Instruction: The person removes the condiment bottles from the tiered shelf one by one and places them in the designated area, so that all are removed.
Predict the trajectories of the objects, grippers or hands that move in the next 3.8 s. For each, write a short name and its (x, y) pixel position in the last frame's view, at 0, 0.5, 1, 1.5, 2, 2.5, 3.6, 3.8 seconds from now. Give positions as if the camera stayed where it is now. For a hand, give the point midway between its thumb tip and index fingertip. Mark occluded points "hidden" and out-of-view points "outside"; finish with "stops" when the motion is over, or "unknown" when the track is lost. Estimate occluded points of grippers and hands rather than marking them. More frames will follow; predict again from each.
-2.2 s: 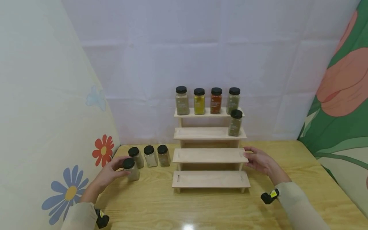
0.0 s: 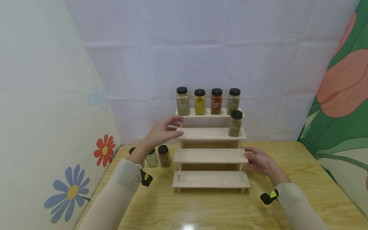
left hand: (172, 125) (185, 121) (197, 118) (209, 117) (216, 116) (220, 118) (224, 117) (223, 114)

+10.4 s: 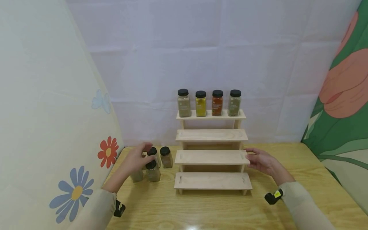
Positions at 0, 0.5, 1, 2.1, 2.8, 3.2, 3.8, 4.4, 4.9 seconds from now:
large beige spice jar with black lid: (184, 103) (184, 103) (184, 103) (184, 103) (184, 103) (184, 103) (182, 103) (180, 105) (173, 115)
left hand: (143, 149) (149, 134) (156, 118) (166, 98) (170, 96) (172, 97) (171, 98) (169, 99) (163, 108)

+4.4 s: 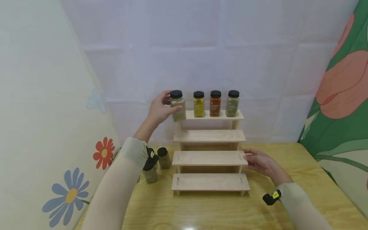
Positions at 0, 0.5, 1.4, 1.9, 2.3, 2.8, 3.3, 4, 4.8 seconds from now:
large beige spice jar with black lid: (178, 106) (171, 116) (158, 136) (160, 145) (160, 151) (162, 155) (163, 160) (162, 164) (163, 168)
left hand: (166, 99) (160, 109) (148, 129) (150, 138) (151, 143) (152, 149) (153, 153) (152, 158) (154, 162)

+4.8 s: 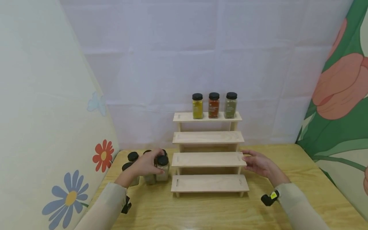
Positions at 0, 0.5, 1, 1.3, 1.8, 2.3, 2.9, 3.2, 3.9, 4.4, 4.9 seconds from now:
left hand: (154, 163) (155, 166) (155, 166) (154, 166) (157, 156) (166, 126) (177, 105) (180, 101) (183, 101) stops

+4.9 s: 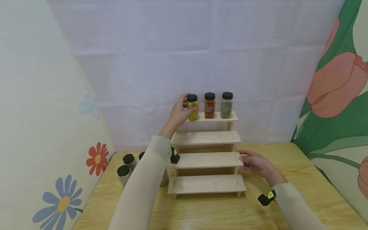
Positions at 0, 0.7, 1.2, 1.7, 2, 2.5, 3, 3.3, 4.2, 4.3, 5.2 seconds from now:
yellow spice jar with black lid: (193, 107) (181, 115) (170, 126) (159, 140) (157, 148) (155, 158) (153, 166) (152, 170) (154, 183) (155, 184) (157, 191)
left hand: (181, 100) (171, 108) (160, 120) (150, 134) (147, 142) (145, 152) (143, 160) (142, 164) (145, 178) (145, 179) (147, 185)

